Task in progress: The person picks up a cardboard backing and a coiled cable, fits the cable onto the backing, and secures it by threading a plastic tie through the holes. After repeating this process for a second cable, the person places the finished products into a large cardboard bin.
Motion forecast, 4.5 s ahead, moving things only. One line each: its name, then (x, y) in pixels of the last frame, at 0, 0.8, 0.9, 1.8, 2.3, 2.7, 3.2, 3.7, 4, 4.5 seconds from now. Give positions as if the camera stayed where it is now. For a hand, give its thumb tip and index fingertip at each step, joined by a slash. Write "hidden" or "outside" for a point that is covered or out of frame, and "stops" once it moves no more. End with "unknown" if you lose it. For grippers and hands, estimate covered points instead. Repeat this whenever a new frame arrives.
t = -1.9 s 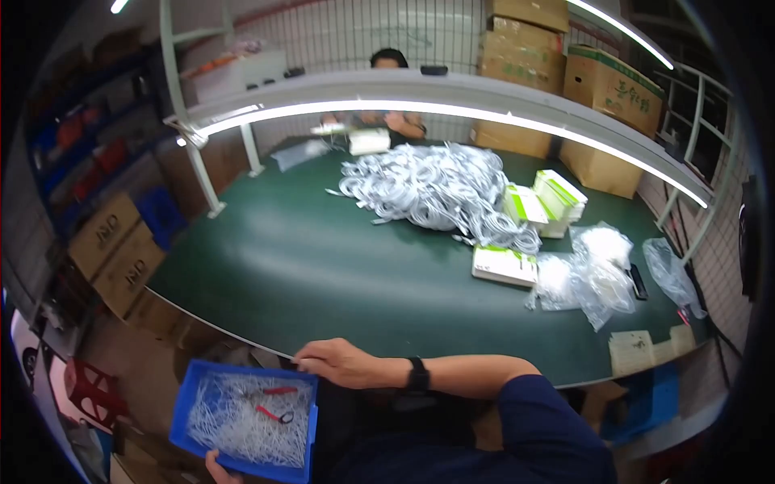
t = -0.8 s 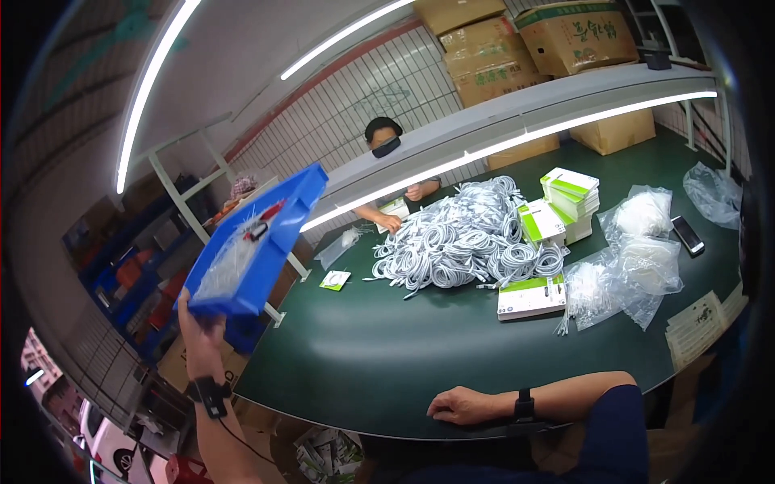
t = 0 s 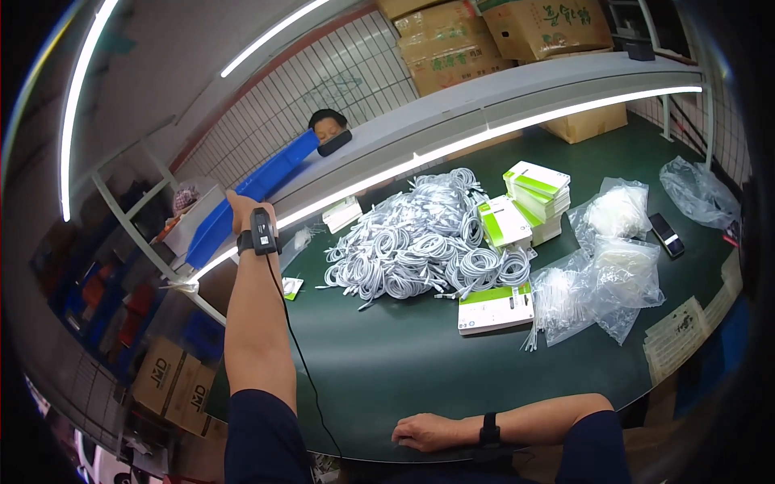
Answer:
left hand: (226, 192)/(245, 204) (258, 187)/(266, 202) (256, 187)/(261, 199) (451, 317)/(453, 310) (456, 309)/(462, 305) (447, 306)/(455, 307) (445, 306)/(453, 307) (447, 308)/(452, 307) (448, 309)/(451, 308) (459, 312)/(462, 311)
right hand: (399, 444)/(396, 440) (398, 449)/(392, 445) (395, 448)/(391, 446) (514, 313)/(524, 297) (516, 311)/(533, 292) (509, 319)/(524, 295) (508, 317)/(522, 290) (506, 312)/(518, 285) (512, 309)/(529, 283) (514, 312)/(539, 280)

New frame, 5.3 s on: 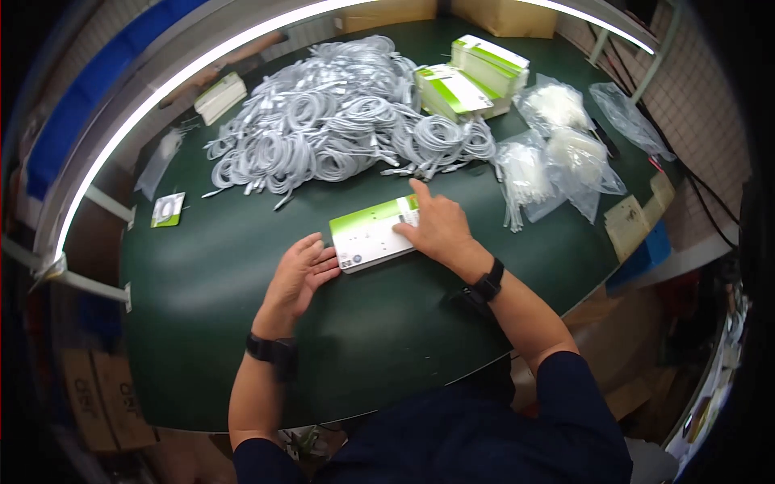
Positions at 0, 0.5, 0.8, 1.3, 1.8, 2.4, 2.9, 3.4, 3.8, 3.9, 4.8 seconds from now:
pile of coiled white cables: (333, 119) (333, 119) (333, 119) (344, 118) (348, 114) (338, 121) (343, 126) stops
coiled white USB cable: hidden hidden hidden hidden hidden hidden (286, 163) (269, 148) (345, 200) (350, 203) (370, 238)
left hand: (319, 241)/(320, 234) (289, 240)/(280, 228) (215, 177)/(193, 182) (269, 149)/(262, 145) (304, 151)/(288, 145) (273, 162)/(258, 156) (281, 155)/(277, 147) (261, 144)/(262, 145) (335, 220)/(339, 207) (340, 223)/(343, 209) (326, 221)/(354, 208)
right hand: (399, 227)/(418, 182) (404, 229)/(414, 192) (423, 209)/(425, 195) (415, 223)/(416, 209) (409, 217)/(412, 207) (409, 222)/(411, 213) (410, 222)/(412, 213) (419, 207)/(419, 195) (367, 259)/(351, 238) (371, 257)/(354, 239) (402, 222)/(372, 231)

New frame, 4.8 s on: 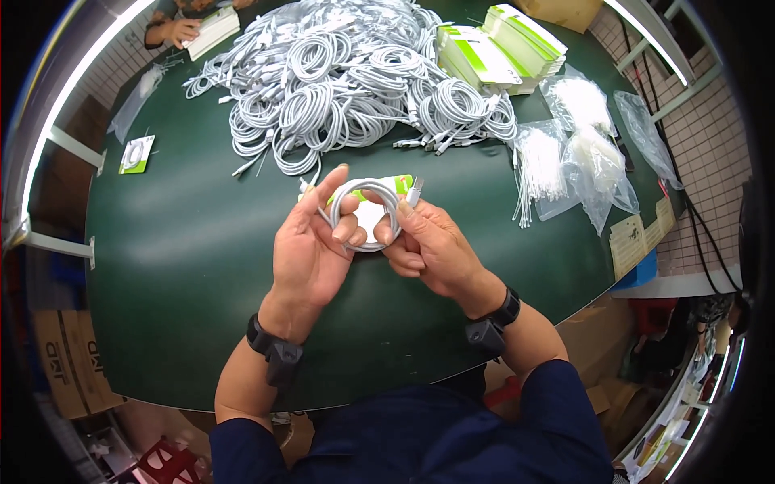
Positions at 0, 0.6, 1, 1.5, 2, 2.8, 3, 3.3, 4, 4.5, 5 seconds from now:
coiled white USB cable: (364, 214) (373, 255) (358, 264) (381, 223) (377, 233) (367, 256) (374, 267) (373, 278) (414, 185) (436, 180) (356, 238)
green and white backing card: hidden hidden hidden hidden hidden hidden hidden hidden (366, 207) (355, 217) (358, 296)
left hand: (312, 186)/(349, 174) (379, 255)/(390, 221) (349, 268)/(358, 231) (378, 267)/(335, 196) (403, 279)/(414, 238) (382, 300)/(396, 295) (374, 310)/(391, 305) (365, 317)/(381, 315) (353, 248)/(358, 179) (327, 237)/(337, 215) (352, 301)/(350, 291)
right hand: (407, 202)/(368, 206) (387, 260)/(397, 284) (374, 278)/(378, 295) (400, 225)/(392, 255) (403, 230)/(390, 197) (396, 286)/(377, 263) (402, 297)/(385, 278) (401, 316)/(394, 294) (421, 218)/(424, 207) (439, 223)/(443, 209) (366, 278)/(362, 269)

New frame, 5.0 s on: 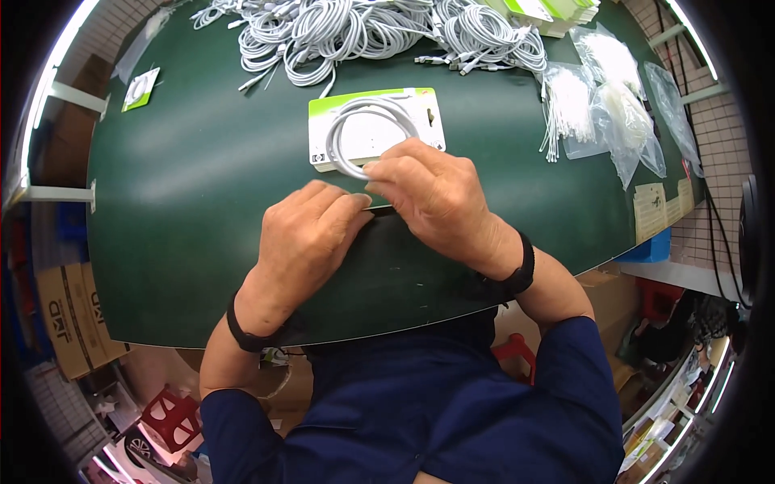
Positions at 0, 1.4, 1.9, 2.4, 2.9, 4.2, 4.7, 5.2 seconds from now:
coiled white USB cable: (372, 138) (361, 159) (360, 151) (366, 154) (368, 145) (325, 128) (327, 128) (318, 133)
green and white backing card: (369, 208) (343, 180) (363, 158) (368, 157) (367, 152) (349, 138) stops
white plastic zip tie: hidden hidden hidden hidden hidden hidden (531, 122) (528, 92)
left hand: (362, 214)/(361, 201) (357, 203)/(371, 172) (350, 154)/(353, 135) (356, 153)/(360, 139) (356, 145)/(363, 137) (315, 129)/(308, 113) (318, 129)/(312, 113) (310, 134)/(305, 116)
right hand: (380, 186)/(376, 171) (384, 208)/(365, 188) (387, 199)/(372, 174) (392, 197)/(377, 178) (387, 187)/(378, 172) (539, 133)/(549, 123) (542, 132)/(543, 130) (545, 117)/(543, 116)

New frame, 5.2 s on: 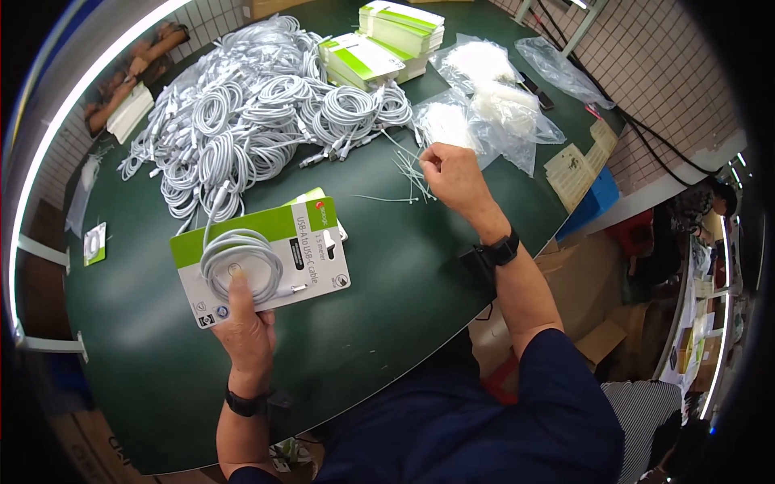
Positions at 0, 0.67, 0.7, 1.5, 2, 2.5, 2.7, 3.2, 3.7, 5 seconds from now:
coiled white USB cable: (241, 267) (310, 329) (317, 334) (447, 386) (446, 388) (443, 380) (443, 378) (379, 338) (253, 231) (276, 229)
green and white backing card: (262, 261) (307, 316) (311, 320) (380, 393) (382, 407) (376, 401) (376, 400) (335, 355) (264, 229) (278, 228)
white plastic zip tie: (403, 148) (314, 180) (313, 187) (372, 305) (370, 352) (355, 342) (358, 354) (333, 292) (281, 280) (292, 275)
left hand: (235, 271)/(227, 256) (293, 325)/(285, 305) (299, 329)/(291, 309) (358, 386)/(370, 370) (359, 386)/(370, 373) (353, 383)/(364, 370) (354, 384)/(363, 374) (330, 345)/(325, 327) (242, 236)/(236, 225) (272, 236)/(261, 222)
right hand: (426, 162)/(424, 161) (322, 208)/(323, 206) (324, 214)/(324, 211) (352, 327)/(346, 321) (364, 354)/(351, 353) (348, 353)/(340, 349) (354, 362)/(344, 358) (322, 273)/(296, 229) (309, 279)/(292, 280) (304, 272)/(297, 268)

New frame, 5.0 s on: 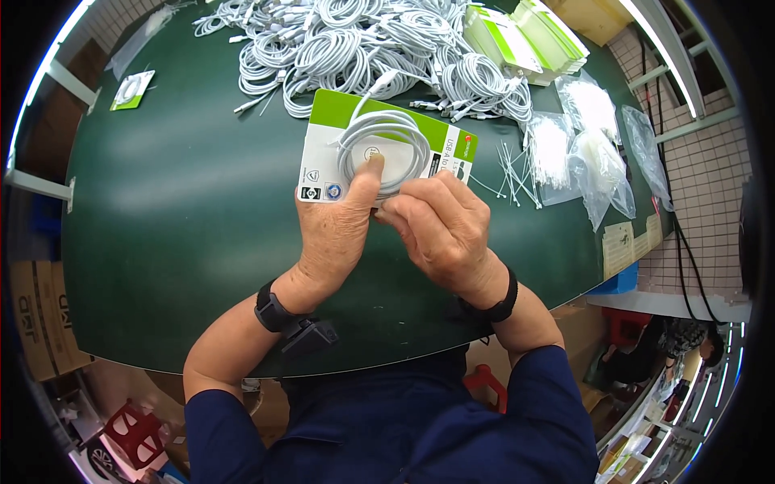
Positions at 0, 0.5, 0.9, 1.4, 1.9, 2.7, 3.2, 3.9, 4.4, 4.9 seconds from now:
coiled white USB cable: (384, 154) (389, 163) (396, 160) (385, 145) (400, 131) (396, 126) (400, 130) (415, 144) (411, 141) (421, 143)
green and white backing card: (386, 154) (391, 159) (393, 157) (374, 138) (392, 118) (398, 116) (401, 123) (414, 141) (409, 137) (418, 135)
white plastic zip tie: (378, 211) (395, 234) (390, 228) (371, 180) (372, 195) (391, 206) (387, 203) (435, 149) (432, 143) (420, 181)
left hand: (378, 158)/(368, 138) (382, 169)/(370, 145) (377, 169)/(368, 137) (366, 156)/(347, 116) (379, 142)/(355, 93) (381, 134)/(370, 105) (386, 144)/(375, 108) (401, 156)/(395, 128) (397, 149)/(389, 119) (402, 151)/(393, 119)
right hand: (389, 213)/(393, 206) (392, 219)/(397, 213) (390, 217)/(393, 209) (381, 196)/(384, 194) (383, 202)/(392, 200) (373, 231)/(398, 227) (371, 226)/(395, 218) (418, 171)/(436, 161) (426, 170)/(427, 147) (425, 205)/(421, 194)

